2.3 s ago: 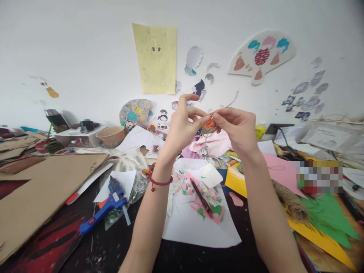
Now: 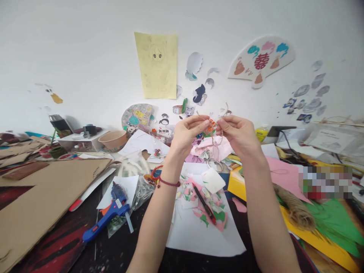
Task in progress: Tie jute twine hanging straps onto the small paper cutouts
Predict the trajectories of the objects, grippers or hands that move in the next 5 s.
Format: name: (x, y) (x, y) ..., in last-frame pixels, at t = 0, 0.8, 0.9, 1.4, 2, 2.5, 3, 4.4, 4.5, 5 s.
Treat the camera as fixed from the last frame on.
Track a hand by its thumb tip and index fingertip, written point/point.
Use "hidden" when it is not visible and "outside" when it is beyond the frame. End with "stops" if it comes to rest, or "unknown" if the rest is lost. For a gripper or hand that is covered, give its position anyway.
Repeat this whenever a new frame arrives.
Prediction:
small paper cutout with jute twine loop: (216, 136) (214, 138) (216, 136) (223, 134) (222, 133) (220, 134) (222, 133) (214, 135) (215, 135) (221, 134)
left hand: (212, 121)/(208, 119) (213, 120)/(206, 115) (211, 119)/(201, 106) (228, 125)/(223, 127) (217, 120)/(221, 121) (219, 125)/(226, 123) (222, 117)/(216, 123) (219, 118)/(218, 118) (220, 118)/(219, 118) (220, 115)/(219, 119)
right hand: (217, 121)/(219, 122) (217, 120)/(219, 122) (218, 118)/(220, 120) (224, 113)/(225, 122) (222, 116)/(225, 119) (223, 116)/(222, 124) (217, 121)/(219, 123) (219, 124)/(223, 119) (220, 123)/(223, 119) (224, 119)/(225, 116)

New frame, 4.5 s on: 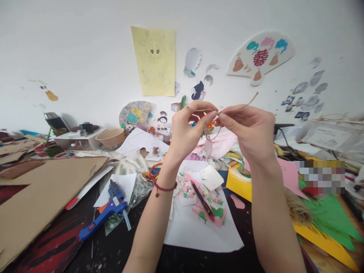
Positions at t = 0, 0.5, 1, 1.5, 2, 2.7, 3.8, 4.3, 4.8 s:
small paper cutout with jute twine loop: (213, 130) (219, 129) (227, 131) (225, 130) (220, 131) (223, 128) (226, 128) stops
left hand: (218, 113)/(217, 113) (217, 110)/(217, 113) (218, 114)/(230, 113) (226, 120)/(222, 116) (220, 117)/(221, 114) (227, 114)/(231, 101) (232, 123)/(240, 92) (228, 121)/(235, 96) (224, 121)/(237, 94)
right hand: (218, 118)/(221, 113) (222, 113)/(223, 110) (227, 112)/(229, 110) (224, 113)/(226, 113) (219, 115)/(223, 116) (226, 112)/(228, 110) stops

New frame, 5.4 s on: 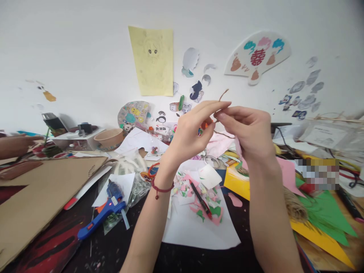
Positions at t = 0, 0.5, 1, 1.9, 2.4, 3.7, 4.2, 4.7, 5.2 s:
small paper cutout with jute twine loop: (225, 129) (224, 129) (224, 131) (224, 130) (225, 129) (223, 134) (224, 134) (225, 136) (228, 139)
left hand: (212, 124)/(238, 108) (216, 122)/(245, 95) (218, 112)/(220, 109) (222, 116)/(220, 118) (221, 110)/(212, 112) (221, 116)/(219, 123) (227, 117)/(225, 118) (225, 120)/(231, 116) (228, 128)/(228, 125)
right hand: (216, 116)/(218, 114) (216, 115)/(217, 114) (215, 117)/(216, 116) (219, 114)/(218, 117) (223, 111)/(218, 112) (226, 120)/(224, 122) (224, 120)/(228, 119) (224, 124)/(229, 122) (225, 127)/(227, 126)

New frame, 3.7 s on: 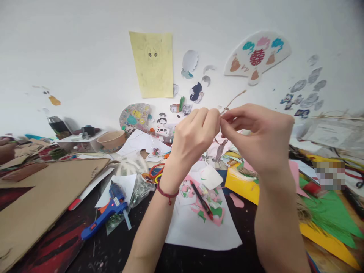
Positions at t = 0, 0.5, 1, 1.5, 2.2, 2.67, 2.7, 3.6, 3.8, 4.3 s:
small paper cutout with jute twine loop: (221, 135) (221, 135) (222, 137) (226, 140) (224, 143) (226, 145) (225, 145) (224, 146) (224, 145) (222, 142)
left hand: (218, 117)/(217, 124) (224, 118)/(222, 119) (223, 121)/(228, 116) (225, 129)/(225, 126) (212, 124)/(214, 125) (215, 121)/(214, 121) (216, 121)/(215, 120) (216, 119)/(209, 132) (222, 119)/(204, 135) (227, 109)/(213, 132)
right hand: (224, 121)/(221, 123) (221, 121)/(225, 120) (222, 125)/(226, 123) (223, 128)/(225, 126) (217, 129)/(224, 129) (218, 134)/(222, 132) (218, 134)/(222, 132) (217, 134)/(221, 134) (216, 135)/(221, 134) (219, 129)/(223, 126)

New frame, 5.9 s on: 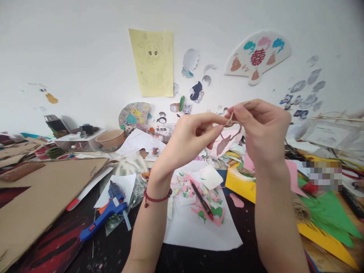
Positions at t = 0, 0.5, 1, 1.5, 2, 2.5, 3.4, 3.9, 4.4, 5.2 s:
small paper cutout with jute twine loop: (229, 133) (225, 136) (221, 137) (215, 138) (212, 138) (222, 141) (222, 137) (223, 136) (224, 135) (226, 125)
left hand: (228, 127)/(234, 130) (222, 121)/(220, 132) (225, 114)/(222, 126) (228, 116)/(220, 131) (217, 118)/(214, 133) (221, 116)/(211, 130) (214, 120)/(210, 134) (220, 114)/(211, 130) (221, 106)/(219, 119) (234, 114)/(224, 124)
right hand: (232, 106)/(233, 111) (233, 104)/(230, 111) (228, 108)/(224, 113) (221, 120)/(221, 117) (217, 125)/(220, 124) (221, 128)/(222, 123) (266, 113)/(242, 120) (261, 113)/(240, 118) (238, 106)/(232, 119) (230, 119)/(230, 119)

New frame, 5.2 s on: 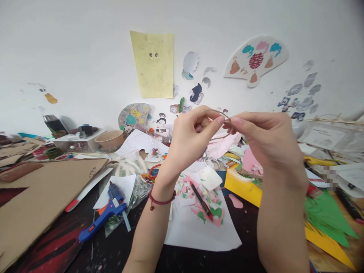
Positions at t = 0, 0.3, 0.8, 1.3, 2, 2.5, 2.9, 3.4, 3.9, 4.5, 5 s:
small paper cutout with jute twine loop: (226, 127) (228, 128) (234, 126) (238, 119) (222, 134) (217, 135) (226, 131) (222, 130) (219, 140) (218, 140) (224, 142)
left hand: (234, 117)/(224, 126) (238, 131)/(221, 142) (240, 127)/(218, 143) (240, 122)/(219, 138) (230, 117)/(231, 117) (222, 111)/(223, 111) (224, 115)/(225, 117) (224, 114)/(220, 120) (222, 117)/(215, 121) (214, 118)/(208, 125) (217, 114)/(225, 114)
right hand: (229, 121)/(229, 121) (231, 119)/(232, 122) (235, 122)/(235, 125) (238, 110)/(239, 114) (232, 118)/(239, 109) (223, 114)/(226, 109) (226, 111)/(225, 110) (220, 115)/(220, 114) (216, 118)/(215, 123) (215, 119)/(215, 122) (219, 117)/(216, 121)

